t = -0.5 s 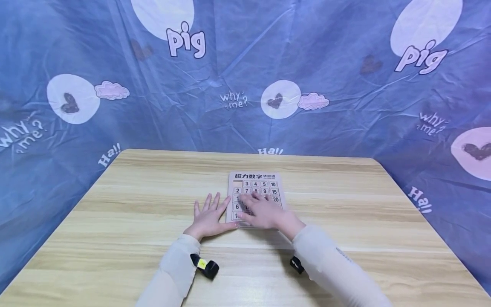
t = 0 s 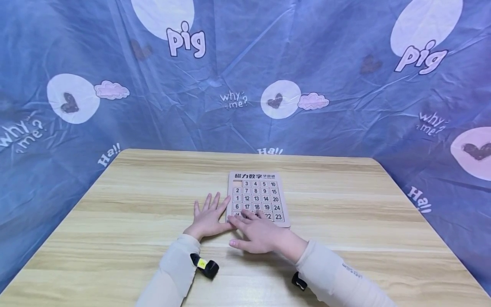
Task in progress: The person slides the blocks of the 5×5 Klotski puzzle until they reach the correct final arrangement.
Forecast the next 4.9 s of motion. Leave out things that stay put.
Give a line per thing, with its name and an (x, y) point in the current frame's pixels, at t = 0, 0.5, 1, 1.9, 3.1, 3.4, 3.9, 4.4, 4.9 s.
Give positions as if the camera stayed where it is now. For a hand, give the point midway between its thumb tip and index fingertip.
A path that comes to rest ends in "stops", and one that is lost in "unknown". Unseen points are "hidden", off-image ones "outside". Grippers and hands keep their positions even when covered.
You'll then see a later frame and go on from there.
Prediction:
number 23 tile: (278, 217) (278, 217) (278, 217) (278, 216) (270, 216) stops
right hand: (233, 231) (232, 224) (241, 224) (279, 230) (271, 205) (273, 189) (273, 189) (273, 194) (273, 197)

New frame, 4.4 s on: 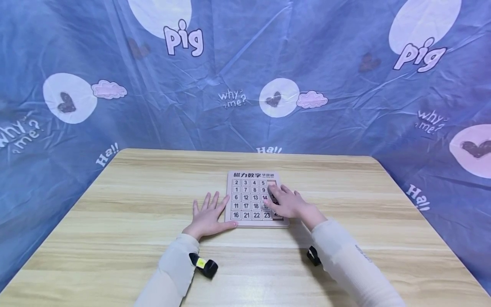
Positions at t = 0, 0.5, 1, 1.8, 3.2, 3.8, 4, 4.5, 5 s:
right hand: (271, 193) (272, 196) (249, 191) (235, 191) (234, 219) (234, 233) (234, 228) unknown

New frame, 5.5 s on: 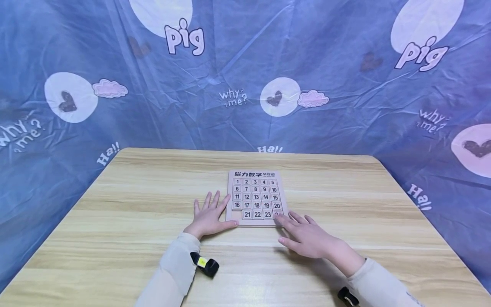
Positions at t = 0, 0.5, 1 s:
number 21 tile: (248, 214) (244, 215) (237, 214)
number 22 tile: (258, 215) (254, 215) (247, 215)
number 23 tile: (268, 215) (264, 215) (257, 215)
number 24 tile: (278, 215) (274, 215) (268, 215)
right hand: (282, 229) (277, 230) (270, 230)

